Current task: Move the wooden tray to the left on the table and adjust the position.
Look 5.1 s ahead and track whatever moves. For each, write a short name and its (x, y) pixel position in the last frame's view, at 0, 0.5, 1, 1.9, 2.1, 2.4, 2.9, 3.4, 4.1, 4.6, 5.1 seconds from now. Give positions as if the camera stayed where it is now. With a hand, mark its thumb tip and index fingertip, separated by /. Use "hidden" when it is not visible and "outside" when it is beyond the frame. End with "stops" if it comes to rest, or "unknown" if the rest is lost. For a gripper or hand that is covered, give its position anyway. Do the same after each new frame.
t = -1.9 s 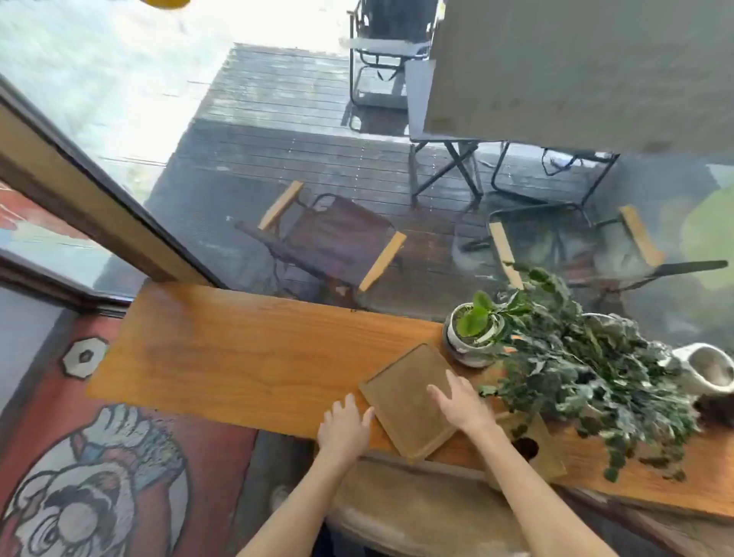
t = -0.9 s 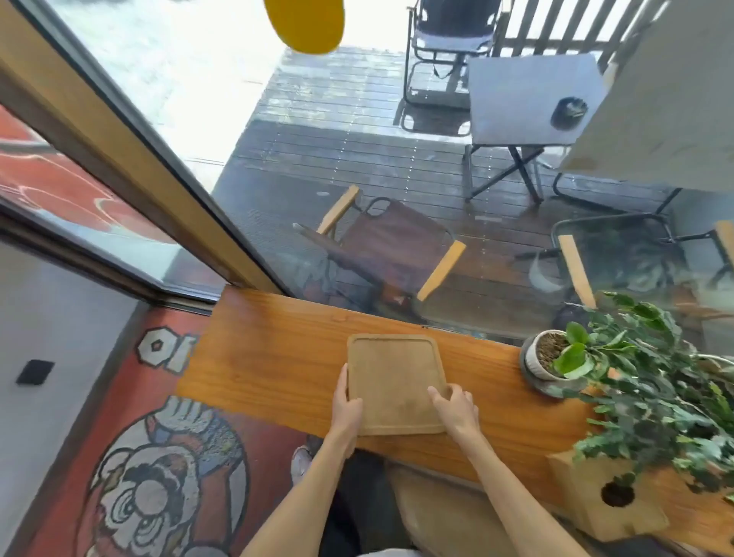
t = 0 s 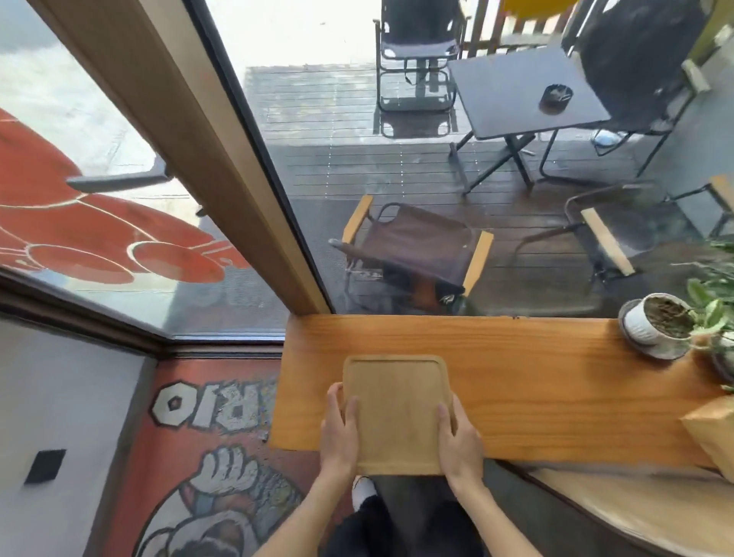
square wooden tray: (397, 413) (388, 366) (383, 368) (388, 370) (388, 371) (388, 365) stops
left hand: (355, 396)/(347, 384) (353, 355)/(340, 340) (346, 361)/(336, 345) (360, 415)/(348, 378) (358, 418)/(350, 385) (357, 407)/(351, 383) (355, 406)/(351, 383) stops
right hand: (442, 404)/(454, 391) (426, 360)/(436, 347) (409, 375)/(429, 353) (405, 415)/(425, 378) (406, 417)/(423, 379) (408, 408)/(425, 376) (410, 405)/(425, 376) stops

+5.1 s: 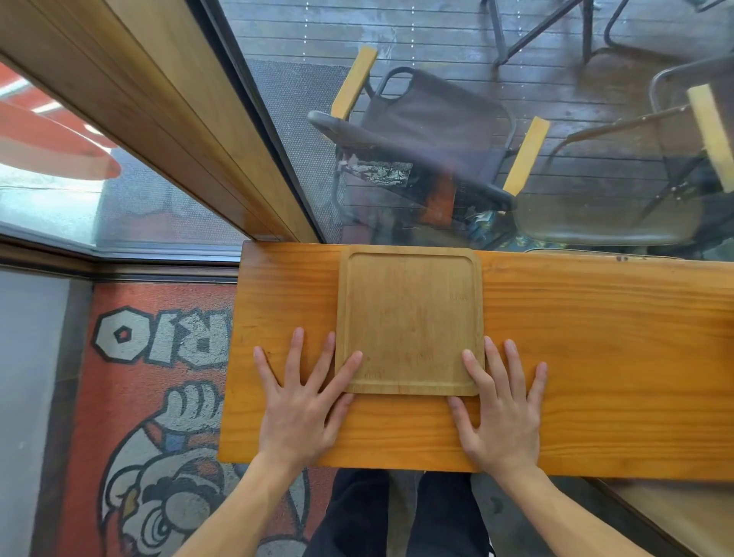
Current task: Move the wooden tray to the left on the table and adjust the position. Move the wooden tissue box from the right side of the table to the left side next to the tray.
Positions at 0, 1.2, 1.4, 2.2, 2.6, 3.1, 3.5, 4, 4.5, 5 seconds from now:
left hand: (349, 393)/(352, 350) (349, 401)/(354, 351) (304, 421)/(348, 361) outside outside outside outside outside outside outside
right hand: (453, 397)/(469, 350) (450, 402)/(464, 352) (484, 421)/(467, 375) outside outside outside outside outside outside outside

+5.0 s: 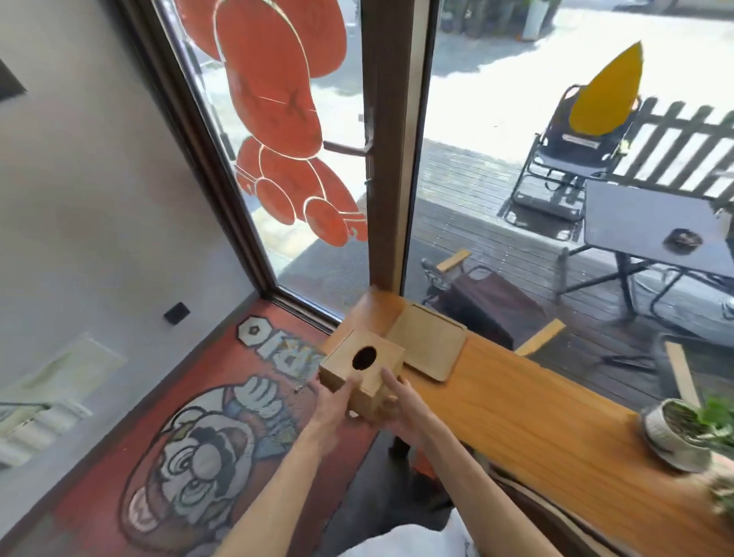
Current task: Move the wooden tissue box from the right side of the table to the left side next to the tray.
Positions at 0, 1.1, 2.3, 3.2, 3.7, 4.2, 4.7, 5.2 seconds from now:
wooden tissue box: (362, 368) (348, 341) stops
left hand: (365, 379)/(328, 370) (339, 323)/(338, 324) (343, 322)/(342, 328) (339, 328)/(338, 329) (340, 324)/(337, 329) (339, 327)/(337, 328) (337, 333)/(344, 327) (342, 331)/(339, 318)
right hand: (375, 371)/(391, 371) (355, 328)/(362, 329) (356, 326)/(357, 340) (355, 332)/(354, 340) (356, 323)/(367, 335) (356, 324)/(368, 332) (356, 326)/(370, 337) (356, 329)/(380, 337)

